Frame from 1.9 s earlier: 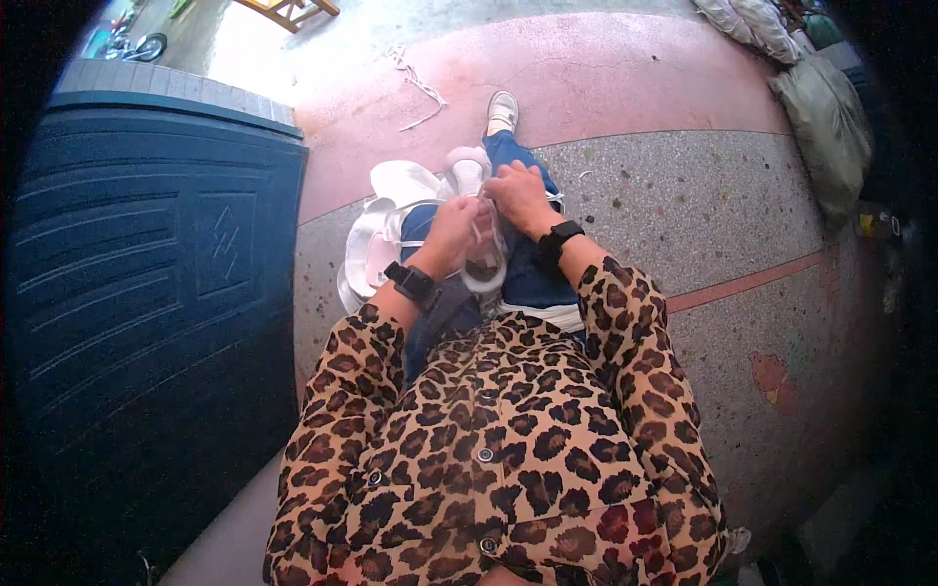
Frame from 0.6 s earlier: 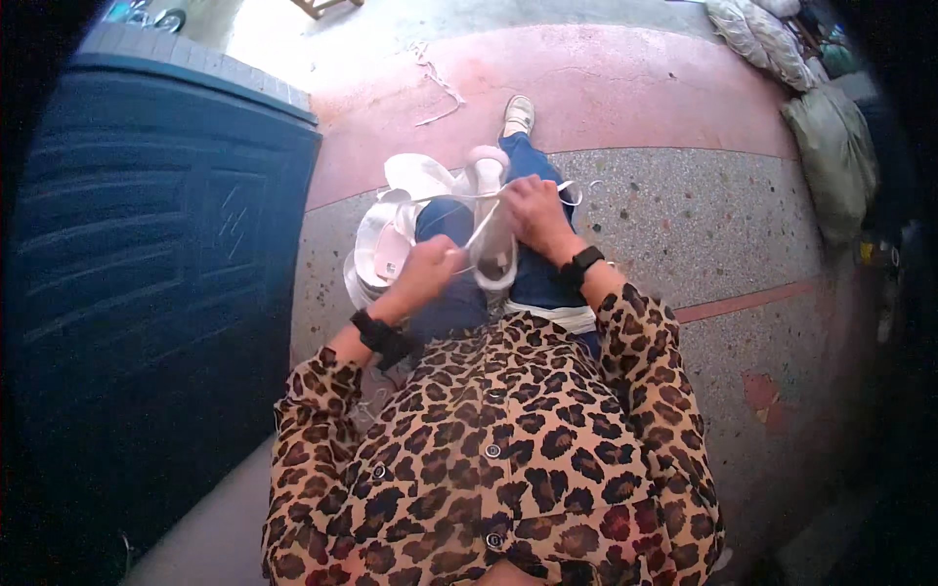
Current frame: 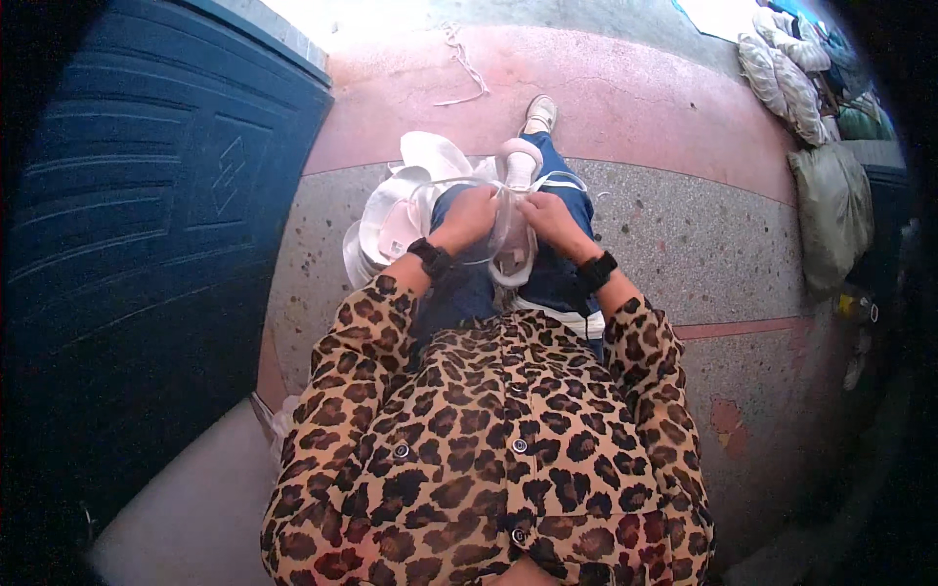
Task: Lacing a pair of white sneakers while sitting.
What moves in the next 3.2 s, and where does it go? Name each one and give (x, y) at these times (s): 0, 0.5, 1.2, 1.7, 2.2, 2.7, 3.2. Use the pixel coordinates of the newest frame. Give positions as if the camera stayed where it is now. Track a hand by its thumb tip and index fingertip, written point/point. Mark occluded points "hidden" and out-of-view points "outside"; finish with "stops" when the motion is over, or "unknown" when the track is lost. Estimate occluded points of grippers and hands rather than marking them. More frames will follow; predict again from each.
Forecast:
white shoelace: (511, 189) (513, 188) (517, 190) (517, 185) (507, 186) (520, 201) (532, 192)
left hand: (498, 201)/(491, 205) (497, 197)/(490, 200) (497, 197)/(496, 196) (513, 208)/(497, 202) (500, 203)/(496, 200) (497, 207)/(501, 188) (516, 192)/(516, 195)
right hand: (519, 203)/(524, 212) (531, 187)/(526, 196) (531, 198)/(519, 205) (524, 193)/(521, 203) (506, 201)/(514, 206) (542, 276)/(543, 274) (557, 179)/(543, 190)

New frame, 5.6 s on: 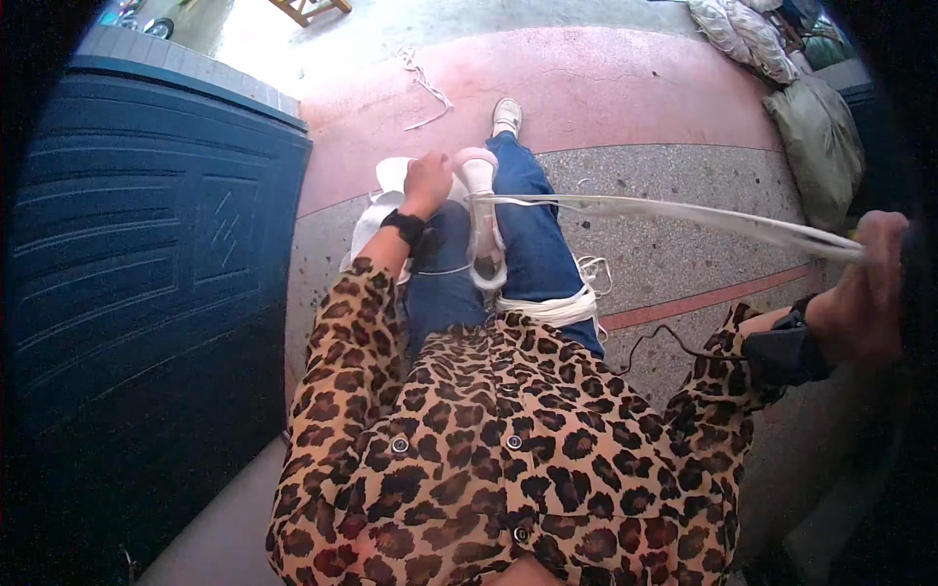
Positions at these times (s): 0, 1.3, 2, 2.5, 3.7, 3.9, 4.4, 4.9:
white shoelace: (550, 199) (517, 220) (515, 221) (498, 212) (501, 206) (502, 205) (503, 201) (501, 224)
left hand: (457, 165)/(447, 165) (499, 193)/(504, 178) (501, 182)/(504, 178) (470, 200)/(465, 202) (475, 185)/(466, 179) (482, 176)/(471, 170) (487, 168)/(480, 161) (493, 191)/(487, 192)

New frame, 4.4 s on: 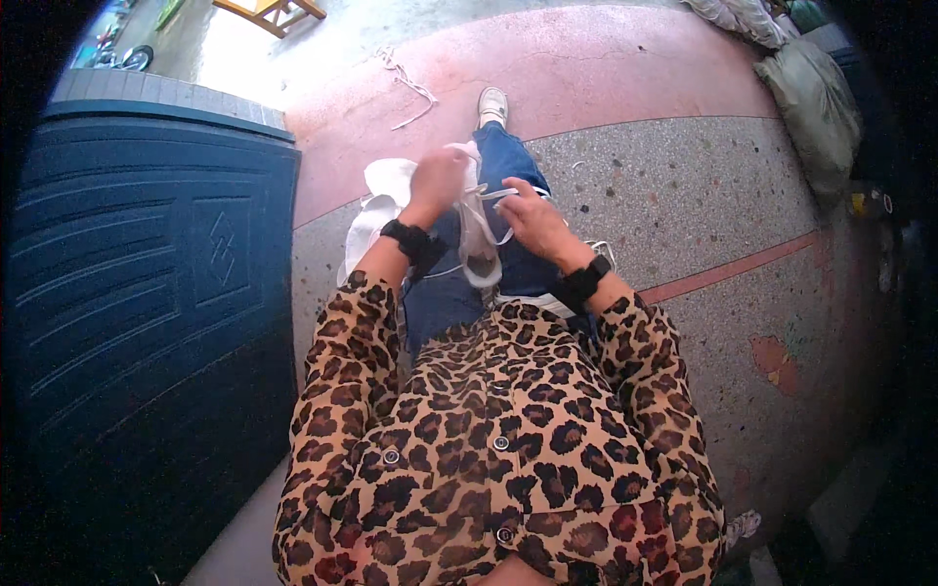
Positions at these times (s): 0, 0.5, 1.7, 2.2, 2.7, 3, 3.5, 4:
white shoelace: (485, 196) (488, 219) (515, 155) (540, 64) (449, 191) (459, 185) stops
left hand: (466, 165)/(460, 158) (477, 186)/(473, 188) (433, 178)/(430, 183) (463, 111)/(469, 118) (193, 246)/(195, 256) (421, 205)/(424, 215) (440, 205)/(438, 210) (444, 201)/(444, 210)
right hand: (502, 212)/(504, 208) (493, 229)/(495, 225) unknown

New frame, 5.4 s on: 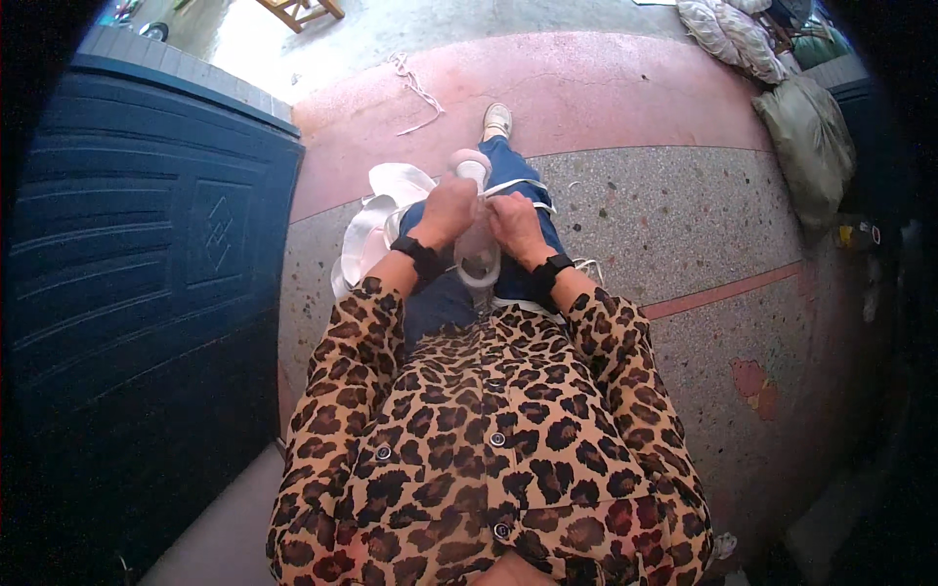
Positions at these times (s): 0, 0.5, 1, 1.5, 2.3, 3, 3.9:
white shoelace: (485, 193) (486, 190) (557, 203) (484, 198) (474, 195) (529, 202) (472, 209)
left hand: (473, 201)/(469, 196) (499, 179)/(497, 169) (500, 182)/(500, 178) (451, 194)/(454, 185) (448, 211)/(449, 209) (462, 193)/(464, 188) (202, 191)/(199, 203)
right hand: (492, 215)/(492, 214) (492, 213)/(486, 206) (892, 223)/(883, 199) (484, 218)/(482, 219) (473, 216)/(475, 215) (871, 211)/(869, 232) (737, 170)/(732, 178)

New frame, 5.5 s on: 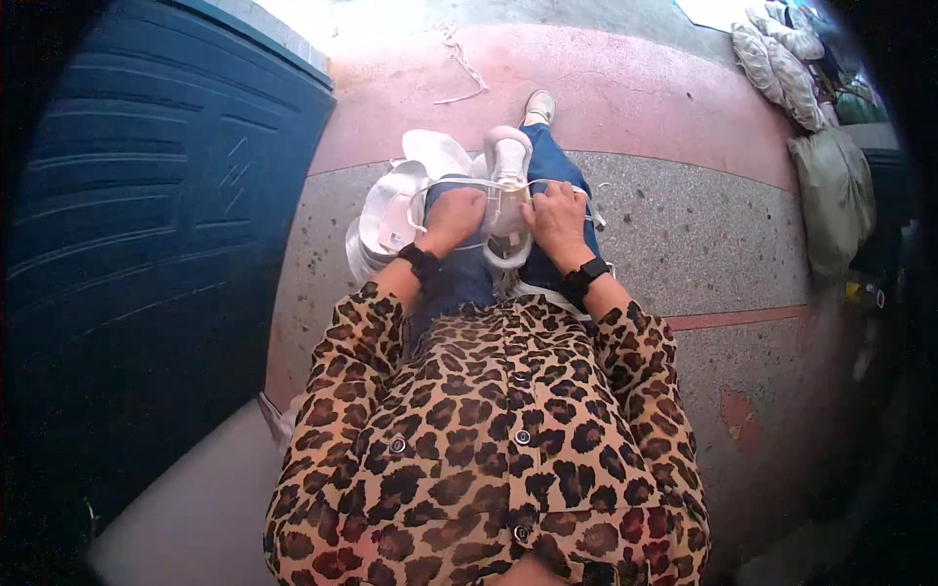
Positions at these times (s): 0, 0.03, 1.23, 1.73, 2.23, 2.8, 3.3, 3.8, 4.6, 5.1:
white shoelace: (507, 185) (507, 185) (511, 185) (524, 180) (538, 188) (598, 206) (534, 189) (513, 183) (561, 199) (565, 205)
left hand: (481, 199)/(478, 207) (481, 199)/(478, 206) (487, 205)/(483, 204) (510, 185)/(505, 181) (532, 188)/(534, 183) (537, 196)/(538, 186) (481, 167)/(486, 161) (484, 178)/(486, 174) (502, 183)/(506, 177) (507, 186)/(510, 185)
right hand: (526, 210)/(540, 207) (526, 210)/(540, 207) (530, 209)/(532, 204) (523, 209)/(524, 205) (562, 188)/(560, 184) (874, 308)/(861, 268) (755, 206)/(730, 198) (506, 203)/(498, 205) (835, 243)/(837, 258) (847, 287)/(846, 300)

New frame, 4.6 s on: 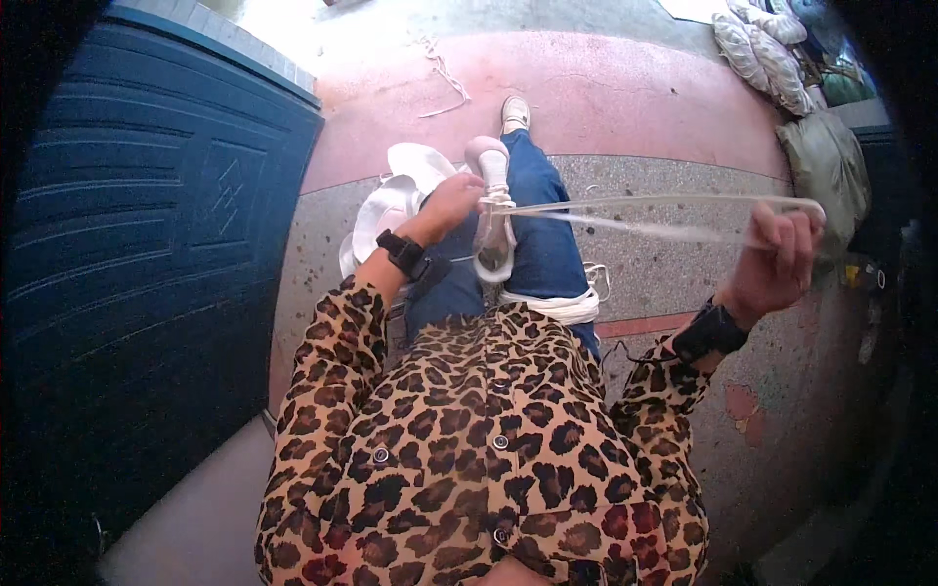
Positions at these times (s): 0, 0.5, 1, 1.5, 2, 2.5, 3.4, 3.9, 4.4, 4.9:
white shoelace: (535, 208) (540, 214) (549, 213) (500, 196) (504, 199) (500, 203) stops
left hand: (481, 194)/(486, 188) (487, 198)/(490, 196) (508, 215)/(504, 213) (246, 64)/(252, 78) (380, 170)/(387, 177) (476, 213)/(474, 216) (491, 219)/(488, 210) (495, 218)/(492, 204) (498, 221)/(493, 203) (503, 225)/(496, 222)
right hand: (816, 230)/(819, 245) (834, 273)/(833, 286) (819, 256)/(824, 257) (506, 244)/(505, 249) (504, 232)/(497, 236) (505, 241)/(501, 244) (501, 255)/(498, 259) (521, 245)/(532, 256) (510, 223)/(516, 222) (538, 210)/(543, 223)

